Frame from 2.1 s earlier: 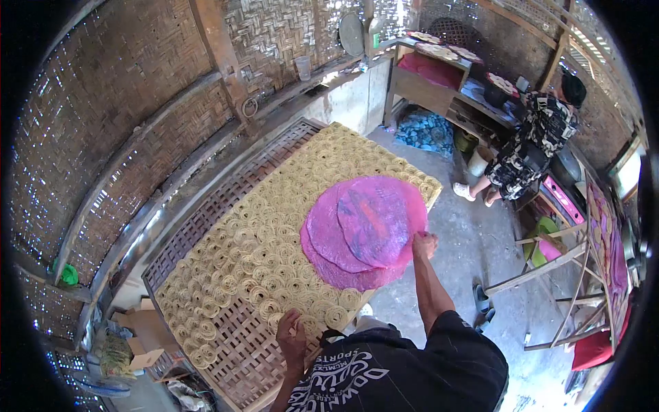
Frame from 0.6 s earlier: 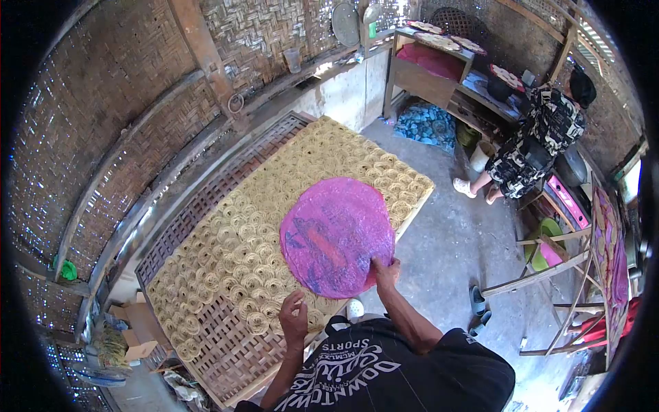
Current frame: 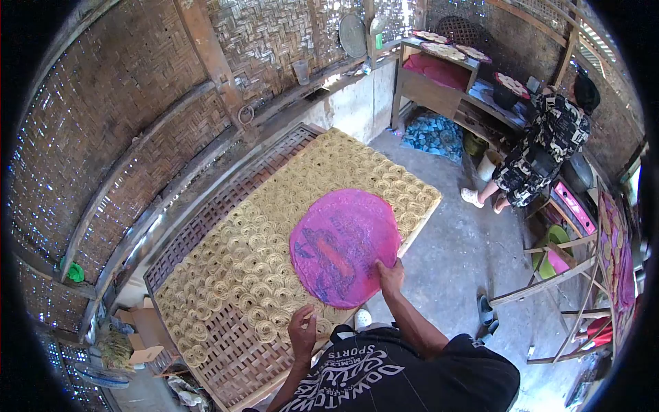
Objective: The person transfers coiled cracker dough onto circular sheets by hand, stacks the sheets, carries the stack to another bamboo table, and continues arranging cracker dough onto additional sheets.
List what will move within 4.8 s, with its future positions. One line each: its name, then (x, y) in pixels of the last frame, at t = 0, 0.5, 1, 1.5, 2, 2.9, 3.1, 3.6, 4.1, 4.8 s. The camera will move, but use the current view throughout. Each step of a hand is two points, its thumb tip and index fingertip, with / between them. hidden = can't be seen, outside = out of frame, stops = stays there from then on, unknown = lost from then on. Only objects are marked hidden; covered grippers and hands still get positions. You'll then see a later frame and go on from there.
stack of empty pink round sheets: (344, 247) (336, 235) (342, 236) (337, 238) (333, 239) (346, 248) (345, 249) (338, 249) (301, 307) (323, 346)
left hand: (315, 316)/(312, 308) (320, 300)/(327, 298) (317, 269)/(315, 268) (325, 281)/(320, 278) (335, 287)/(342, 296) (321, 262)/(314, 265) (320, 265)/(310, 269) (309, 280)/(306, 277) (317, 332)/(314, 315) (350, 366)/(343, 350)
right hand: (378, 262)/(391, 258) (358, 232)/(364, 227) (382, 249)/(393, 242) (379, 245)/(390, 237) (376, 231)/(375, 228) (392, 240)/(385, 242) (386, 238)/(383, 236) (379, 233)/(380, 222) (332, 310)/(333, 297) (351, 350)/(345, 338)

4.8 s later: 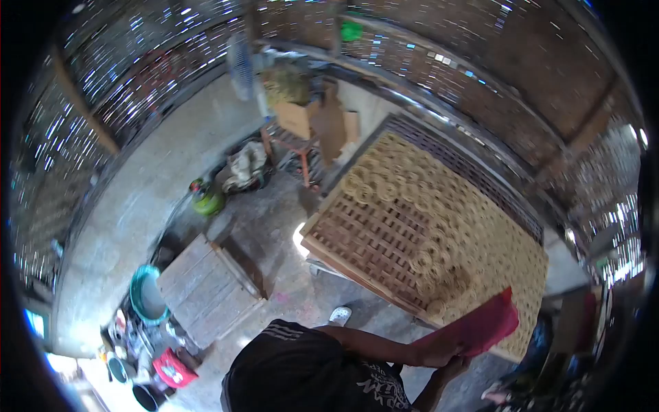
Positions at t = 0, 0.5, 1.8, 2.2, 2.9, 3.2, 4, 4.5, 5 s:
stack of empty pink round sheets: (474, 331) (476, 344) outside hidden hidden hidden hidden hidden hidden
left hand: (454, 356)/(467, 345) (458, 351)/(478, 348) outside unknown
right hand: (464, 351)/(467, 342) (459, 352)/(458, 350) outside unknown

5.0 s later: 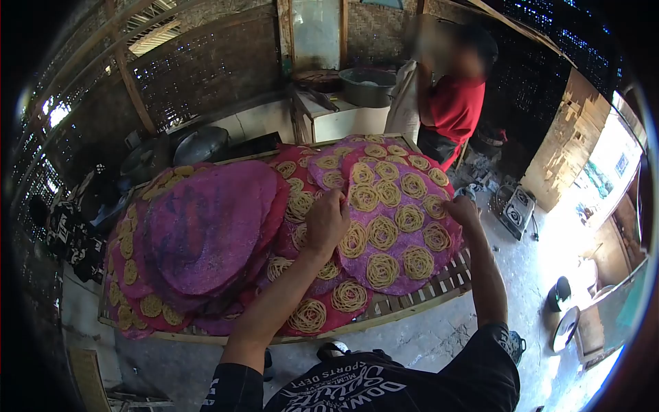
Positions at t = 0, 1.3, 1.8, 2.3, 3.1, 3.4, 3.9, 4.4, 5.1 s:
pink round sheet with dough coils: (395, 218) (406, 164) (423, 143) (393, 184) (392, 187) (394, 188) (403, 180) (401, 179) (391, 185)
left hand: (346, 203)/(341, 201) (324, 123)/(321, 122) (343, 110)/(340, 109) (353, 165)/(339, 158) (354, 162)/(349, 156) (355, 156)/(345, 152) (359, 141)/(351, 145) (353, 144)/(340, 148) (349, 158)/(342, 155)
right hand: (444, 206)/(453, 208) (471, 113)/(469, 116) (469, 102)/(467, 105) (432, 167)/(440, 160) (438, 169)/(450, 169) (440, 173)/(452, 170) (388, 215)/(375, 213) (457, 194)/(438, 185) (440, 165)/(437, 169)

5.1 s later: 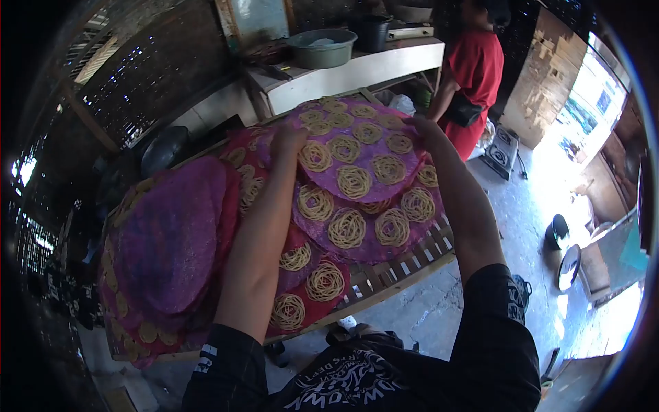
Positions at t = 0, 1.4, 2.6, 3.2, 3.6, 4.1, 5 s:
pink round sheet with dough coils: (355, 147) outside outside outside stops
right hand: (407, 117)/(404, 121) outside outside outside outside outside outside

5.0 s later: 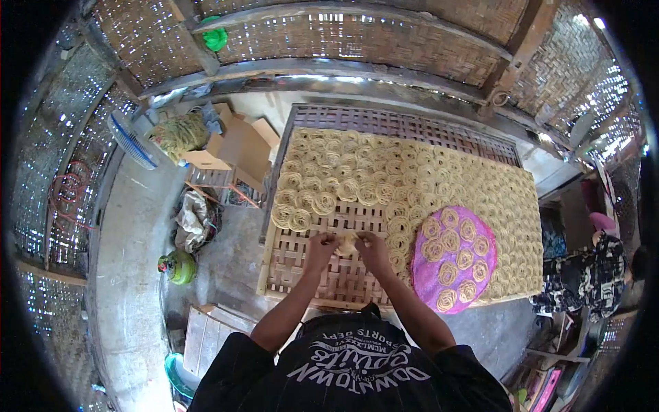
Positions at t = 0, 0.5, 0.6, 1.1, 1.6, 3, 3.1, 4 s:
handful of yellow dough coils: (347, 244) (320, 218) (318, 218) (314, 218) (300, 219) stops
handful of yellow dough coils: hidden hidden (451, 220) (449, 218) (357, 221) (349, 203) (349, 204) (358, 201)
left hand: (341, 240)/(339, 239) (311, 215)/(304, 207) (311, 217)/(308, 210) (338, 219)/(335, 215) (358, 207)/(356, 216) (347, 203)/(346, 190) (352, 210)/(351, 197) (366, 205)/(360, 198)
right hand: (355, 241)/(360, 235) (332, 217)/(338, 212) (355, 218)/(361, 211) (450, 216)/(457, 218) (362, 229)/(360, 223) (375, 234)/(367, 224) (380, 234)/(371, 226) (371, 207)/(364, 199)

